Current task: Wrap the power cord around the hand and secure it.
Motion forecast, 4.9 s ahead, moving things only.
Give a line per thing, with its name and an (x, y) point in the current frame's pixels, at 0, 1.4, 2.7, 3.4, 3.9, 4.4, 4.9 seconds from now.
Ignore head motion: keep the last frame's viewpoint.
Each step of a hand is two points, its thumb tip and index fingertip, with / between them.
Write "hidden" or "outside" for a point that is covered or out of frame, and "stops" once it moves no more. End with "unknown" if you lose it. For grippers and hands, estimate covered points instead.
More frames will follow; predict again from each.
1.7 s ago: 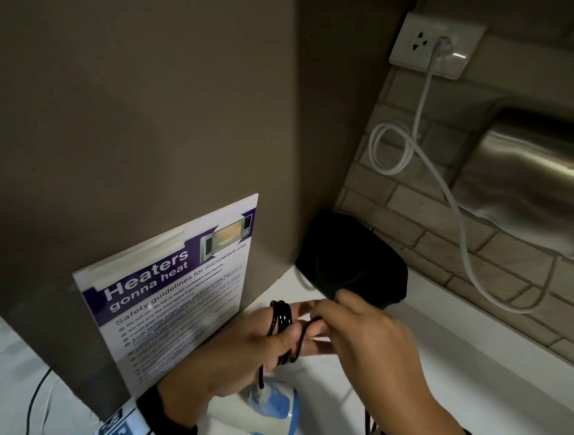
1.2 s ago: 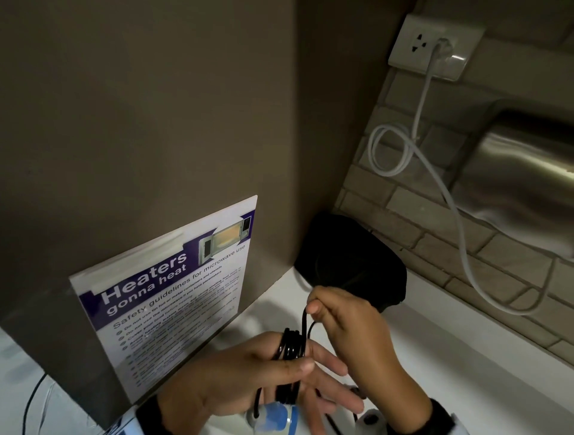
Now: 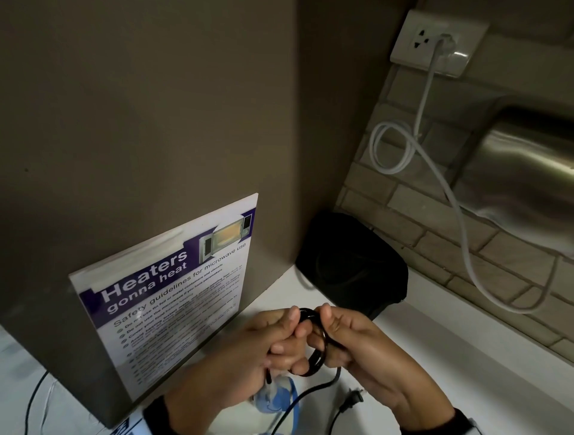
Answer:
black power cord: (311, 343) (283, 312) (293, 327) (296, 337) (268, 313) (254, 300) (296, 339)
left hand: (297, 304)/(301, 336) (286, 314)/(308, 286) (313, 315)/(323, 301) (311, 336)/(335, 315) (279, 298)/(287, 281) (275, 288)/(275, 267) (309, 319)/(331, 327)
right hand: (319, 306)/(301, 338) (325, 356)/(310, 327) (343, 331)/(340, 338) (316, 332)/(299, 342) (305, 384)/(285, 355) (295, 372)/(290, 382) (324, 304)/(317, 316)

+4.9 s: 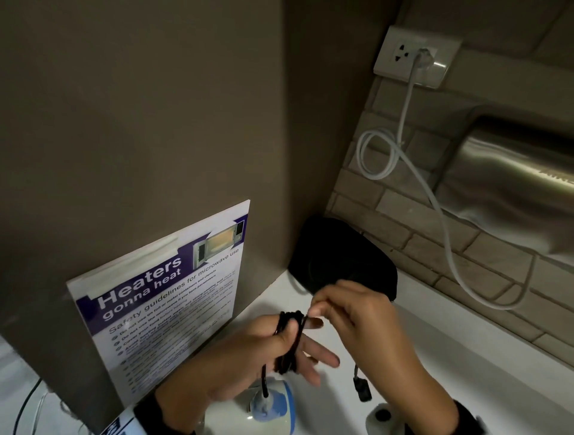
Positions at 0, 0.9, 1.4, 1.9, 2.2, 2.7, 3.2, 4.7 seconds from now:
white and blue hair dryer: (258, 413) (259, 405) (265, 402) (266, 400) (276, 400) (261, 396) (262, 389) (256, 407)
black power cord: (289, 341) (290, 332) (306, 332) (307, 334) (307, 329) (297, 321) (309, 324) (300, 305)
left hand: (301, 320)/(323, 328) (300, 293)/(288, 330) (304, 307)/(303, 328) (298, 313)/(299, 339) (297, 310)/(303, 325) (288, 307)/(289, 329) (290, 303)/(287, 330) (287, 292)/(293, 309)
right hand: (315, 305)/(309, 317) (305, 296)/(292, 325) (321, 295)/(323, 321) (318, 296)/(315, 329) (320, 292)/(320, 328) (317, 292)/(300, 316) (365, 331)/(349, 343) (299, 316)/(290, 293)

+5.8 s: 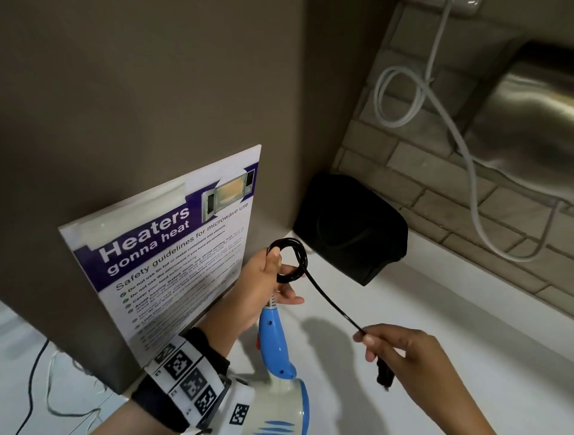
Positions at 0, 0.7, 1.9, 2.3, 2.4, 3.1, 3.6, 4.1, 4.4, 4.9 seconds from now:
white and blue hair dryer: (276, 395) (284, 389) (282, 380) (280, 380) (278, 381) (287, 391) stops
black power cord: (291, 262) (315, 279) (298, 270) (278, 271) (274, 274) (292, 276) (275, 273) (277, 276) (281, 278) (288, 282)
left hand: (277, 247)/(287, 258) (304, 260)/(315, 270) (282, 255)/(294, 267) (266, 262)/(277, 268) (265, 262)/(279, 269) (300, 257)/(304, 260) (285, 250)/(291, 253) (284, 248)/(289, 256) (289, 247)/(295, 256) (295, 249)/(305, 260)
right hand: (364, 338)/(355, 345) (343, 280)/(328, 286) (292, 291)/(282, 282) (308, 339)/(287, 309) (306, 356)/(283, 325) (287, 309)/(283, 300) (300, 298)/(278, 308) (311, 313)/(299, 334) (329, 317)/(323, 328) (332, 285)/(316, 284)

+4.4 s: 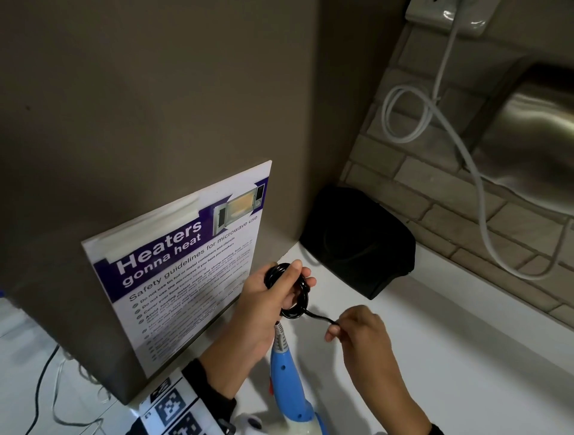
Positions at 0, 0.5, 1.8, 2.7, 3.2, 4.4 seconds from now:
black power cord: (288, 291) (296, 296) (302, 301) (280, 291) (290, 294) (283, 292)
left hand: (297, 261)/(302, 269) (303, 263)/(312, 273) (308, 274)/(310, 286) (287, 263)/(292, 270) (301, 268)/(302, 278) (297, 259)/(293, 258)
right hand: (336, 331)/(329, 342) (339, 299)/(323, 298) (293, 310)/(285, 292) (314, 368)/(289, 343) (294, 337)/(280, 351) (293, 337)/(276, 339)

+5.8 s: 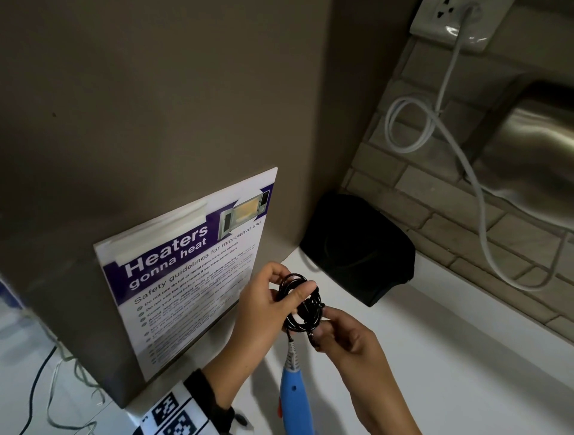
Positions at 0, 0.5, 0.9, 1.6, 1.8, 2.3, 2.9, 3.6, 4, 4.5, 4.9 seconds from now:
white and blue hair dryer: (296, 408) (298, 407) (294, 408) (294, 408) (295, 406) (297, 419) (298, 421) outside outside (283, 430) (284, 431)
black power cord: (300, 303) (314, 304) (311, 299) (315, 298) (312, 297) (322, 309) (324, 319) (323, 345) (320, 329) (314, 319) (318, 323)
left hand: (314, 283)/(294, 277) (303, 281)/(313, 275) (300, 286)/(299, 278) (318, 285)/(313, 288) (310, 280)/(302, 286) (309, 272)/(308, 278) (316, 269)/(310, 274) (331, 292)/(328, 289) (317, 335)/(320, 308) (307, 317)/(323, 298) (314, 327)/(319, 304)
right hand: (317, 330)/(308, 313) (318, 326)/(314, 310) (321, 313)/(330, 297) (330, 304)/(317, 288) (324, 300)/(310, 299) (326, 318)/(319, 327) (312, 326)/(308, 290) (305, 318)/(304, 296) (309, 305)/(315, 299) (318, 299)/(323, 292) (324, 301)/(328, 300)

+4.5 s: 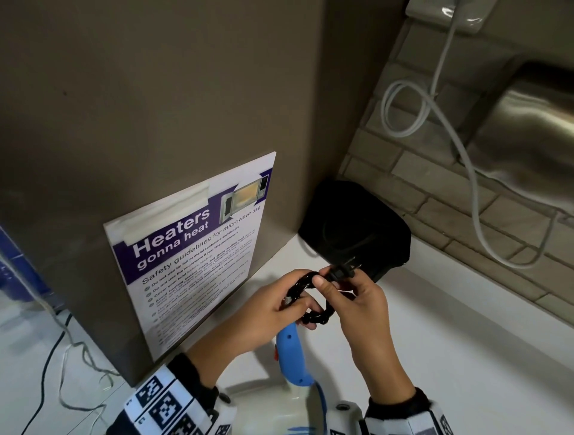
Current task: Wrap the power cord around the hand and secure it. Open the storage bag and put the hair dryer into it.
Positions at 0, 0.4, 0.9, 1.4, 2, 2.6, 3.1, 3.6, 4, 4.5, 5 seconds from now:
white and blue hair dryer: (287, 396) (288, 397) (305, 409) (322, 421) (328, 419) (315, 403) stops
black power cord: (314, 296) (318, 299) (354, 311) (365, 338) (366, 340) (362, 336) (362, 336) (362, 336) (362, 336) (362, 336) hidden
black storage bag with handles: (355, 231) (355, 231) (355, 231) (355, 231) (355, 231) (357, 229) (350, 244) (301, 299) (265, 320) (261, 318) (268, 309)
left hand: (307, 297)/(322, 278) (314, 305)/(318, 285) (325, 358)/(323, 336) (341, 382)/(337, 372) (350, 373)/(342, 373) (308, 334)/(318, 327) (290, 300)/(301, 289) (303, 322)/(310, 290) (265, 286)/(259, 237) (255, 285)/(241, 294) (263, 291)/(252, 296)
right hand: (318, 279)/(322, 273) (323, 281)/(327, 280) (356, 293)/(356, 291) (369, 331)/(371, 331) (373, 335)/(378, 345) (375, 256)/(392, 234) (407, 249)/(407, 239) (350, 264)/(345, 253) (329, 266)/(318, 261) (312, 263)/(305, 264) (291, 250)/(290, 252)

